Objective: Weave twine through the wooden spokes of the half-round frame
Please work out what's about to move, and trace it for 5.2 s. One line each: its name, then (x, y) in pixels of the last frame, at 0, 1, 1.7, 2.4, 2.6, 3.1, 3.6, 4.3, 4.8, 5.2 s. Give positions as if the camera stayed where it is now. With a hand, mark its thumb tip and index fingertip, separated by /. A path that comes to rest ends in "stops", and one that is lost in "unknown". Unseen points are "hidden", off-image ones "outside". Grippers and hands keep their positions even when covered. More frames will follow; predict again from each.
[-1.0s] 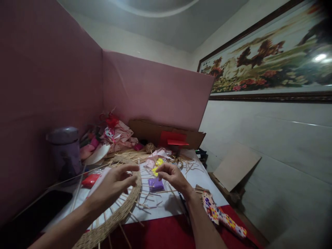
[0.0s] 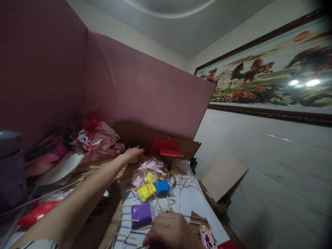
ball of twine: (134, 153) (125, 123) (125, 122) (115, 131) (143, 140) (131, 142) (138, 176) (147, 199) (122, 169) (112, 162)
loose strand of twine: (136, 193) (134, 153) (150, 157) (148, 157) (152, 152) (167, 153) (162, 157) (160, 183) (159, 202) (176, 192)
right hand: (148, 242)/(146, 246) (156, 222)/(156, 225) (158, 179)/(160, 187) (189, 197)/(190, 205) (173, 175)/(174, 166) (200, 165)/(198, 173) (181, 162)/(182, 159) (156, 184)/(158, 182) (166, 205)/(171, 216) (186, 196)/(190, 208)

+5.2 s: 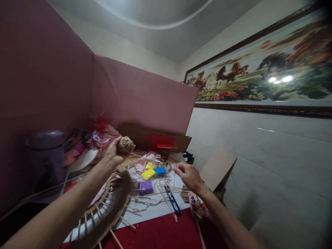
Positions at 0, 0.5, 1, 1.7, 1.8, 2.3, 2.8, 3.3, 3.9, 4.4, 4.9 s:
ball of twine: (126, 145) (142, 153) (155, 155) (150, 155) (150, 155) (150, 158) (150, 158) (151, 160) (154, 160) (136, 141) (139, 112)
loose strand of twine: (169, 167) hidden hidden hidden hidden hidden hidden hidden (161, 159) (160, 156) (149, 153)
left hand: (123, 138)/(126, 137) (143, 144)/(146, 146) (150, 149)/(149, 152) (154, 160)/(153, 148) (154, 161)/(154, 149) (154, 164)/(155, 150) (148, 163)/(151, 151) (146, 164)/(156, 154) (148, 167)/(156, 159) (136, 144)/(130, 142) (139, 112)/(136, 109)
right hand: (175, 168)/(178, 176) (158, 162)/(157, 153) (151, 162)/(159, 151) (157, 156)/(155, 155) (156, 155)/(155, 156) (158, 159)/(156, 160) (156, 155)/(156, 157) (158, 159)/(157, 158) (162, 157)/(165, 153) (165, 160)/(166, 157) (154, 163)/(153, 158)

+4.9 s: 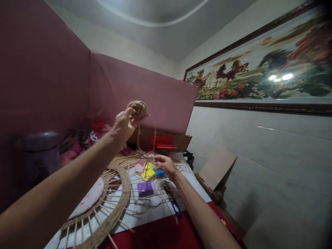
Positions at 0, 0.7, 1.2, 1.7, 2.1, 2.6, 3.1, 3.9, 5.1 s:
ball of twine: (137, 111) (135, 91) (133, 90) (136, 98) (128, 117) (131, 111) (127, 98) (139, 137) (143, 150)
loose strand of twine: (148, 154) (131, 135) (126, 132) (138, 138) (144, 123) (138, 153) (132, 162) (198, 153) (157, 157)
left hand: (137, 111)/(133, 108) (136, 91)/(132, 87) (133, 89)/(130, 84) (136, 99)/(133, 95) (127, 117)/(125, 114) (131, 111)/(128, 107) (127, 97)/(123, 95) (141, 137)/(136, 133) (125, 144)/(122, 140)
right hand: (154, 163)/(153, 158) (125, 164)/(132, 152) (147, 136)/(144, 139) (135, 130)/(139, 133) (149, 119)/(149, 121) (147, 155)/(144, 154) (142, 165)/(140, 165) (209, 149)/(210, 152) (162, 156)/(161, 158)

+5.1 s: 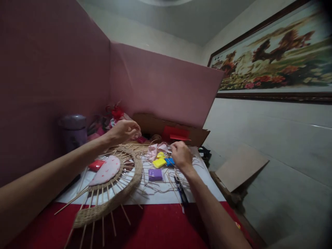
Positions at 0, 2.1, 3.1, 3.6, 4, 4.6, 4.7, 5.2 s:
half-round woven frame with wooden spokes: (114, 181) (110, 169) (119, 162) (120, 162) (121, 163) (118, 161) stops
loose strand of twine: (167, 146) (166, 146) (150, 157) (149, 156) (145, 160) (144, 161) stops
left hand: (136, 130)/(133, 125) (106, 157)/(110, 152) (111, 154)/(116, 151) (112, 154)/(117, 152) (112, 155)/(117, 151) (110, 153)/(112, 149) stops
right hand: (173, 145)/(171, 147) (172, 149)/(168, 151) (153, 157)/(152, 159) (150, 160)/(149, 157) (147, 163)/(145, 160) (149, 166)/(145, 161) stops

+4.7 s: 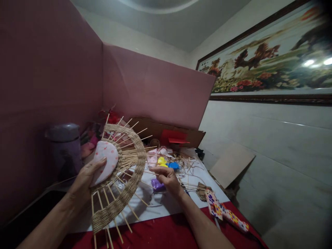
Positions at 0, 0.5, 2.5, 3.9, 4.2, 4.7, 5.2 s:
half-round woven frame with wooden spokes: (117, 171) (117, 170) (115, 168) (114, 167) (112, 166) (112, 166) (116, 165)
loose strand of twine: (149, 170) (150, 172) (144, 179) (140, 185) (141, 182) (144, 188) (142, 190)
right hand: (157, 176)/(150, 170) (157, 175)/(151, 171) (149, 180)/(144, 179) (143, 192)/(138, 190) (145, 190)/(140, 188) (151, 184)/(149, 198) (145, 196)/(143, 196)

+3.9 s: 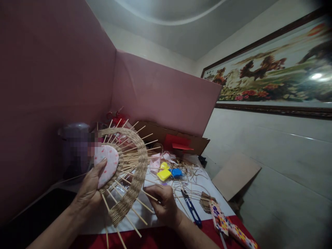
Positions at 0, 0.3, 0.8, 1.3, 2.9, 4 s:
half-round woven frame with wooden spokes: (119, 168) (118, 167) (117, 167) (122, 166) (132, 149) (128, 153)
loose strand of twine: (144, 189) (146, 186) (148, 193) (147, 195) (161, 179) (152, 187)
left hand: (112, 163)/(114, 160) (115, 165)/(115, 160) (114, 164)/(116, 160) (118, 166)/(118, 162) (129, 148)/(132, 145) (125, 152)/(128, 149)
right hand: (148, 197)/(142, 194) (149, 195)/(144, 192) (156, 189)/(153, 204) (149, 201)/(148, 201) (170, 178)/(161, 181) (156, 193)/(151, 189)

